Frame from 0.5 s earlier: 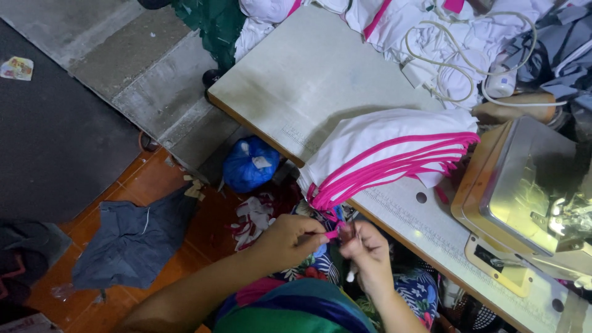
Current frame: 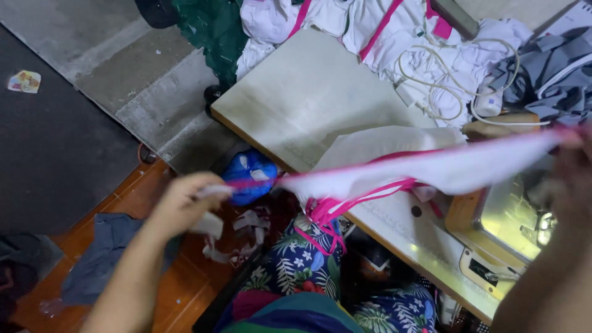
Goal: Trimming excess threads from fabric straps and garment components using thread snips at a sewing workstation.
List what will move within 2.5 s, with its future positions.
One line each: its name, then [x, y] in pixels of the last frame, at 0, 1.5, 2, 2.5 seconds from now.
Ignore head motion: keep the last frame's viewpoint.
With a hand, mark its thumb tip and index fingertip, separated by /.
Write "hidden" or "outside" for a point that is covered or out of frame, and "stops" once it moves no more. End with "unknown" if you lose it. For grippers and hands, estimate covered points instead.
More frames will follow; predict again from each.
white fabric piece with pink trim: [444, 166] [383, 148] hidden hidden
white fabric piece with pink trim: [209, 223] [429, 224] [390, 136] [382, 159]
white fabric piece with pink trim: hidden [254, 239] [254, 229] [265, 271]
left hand: [226, 198]/[232, 196] [254, 230]/[263, 227] [263, 209]/[261, 217] [293, 234]/[294, 244]
right hand: [584, 154]/[573, 142] outside/[586, 232] [521, 101]/[535, 112] [322, 231]/[318, 249]

